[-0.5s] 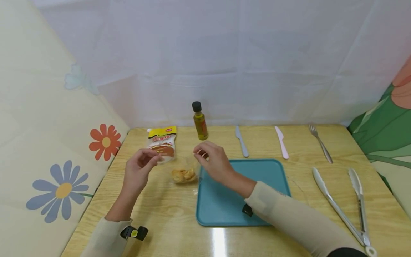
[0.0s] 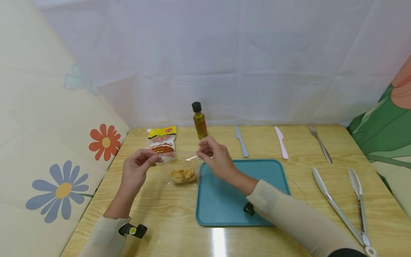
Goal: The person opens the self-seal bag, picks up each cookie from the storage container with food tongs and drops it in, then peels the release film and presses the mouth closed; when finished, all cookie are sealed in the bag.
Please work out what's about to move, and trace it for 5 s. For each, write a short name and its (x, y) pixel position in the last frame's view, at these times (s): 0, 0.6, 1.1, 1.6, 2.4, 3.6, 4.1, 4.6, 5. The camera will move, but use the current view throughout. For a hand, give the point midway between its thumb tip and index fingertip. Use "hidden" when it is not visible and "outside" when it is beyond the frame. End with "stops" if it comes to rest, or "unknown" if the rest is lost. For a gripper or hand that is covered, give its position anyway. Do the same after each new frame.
clear self-seal bag of cookies: (182, 170) (182, 169) (182, 171) (183, 173) (184, 175) (183, 173) (176, 180) (170, 201) (172, 196)
left hand: (145, 154) (146, 156) (151, 158) (160, 160) (167, 165) (152, 164) (145, 170) (140, 180) (148, 172)
right hand: (185, 149) (185, 153) (180, 155) (168, 161) (169, 165) (184, 159) (180, 164) (174, 178) (178, 171)

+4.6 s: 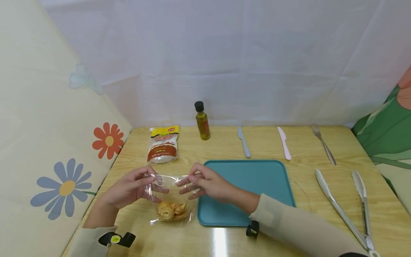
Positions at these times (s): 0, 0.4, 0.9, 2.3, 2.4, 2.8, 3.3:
clear self-seal bag of cookies: (171, 201) (174, 195) (178, 192) stops
left hand: (143, 179) (151, 171) (155, 166) (170, 185) unknown
right hand: (176, 177) (180, 171) (184, 165) (174, 191) (175, 191) unknown

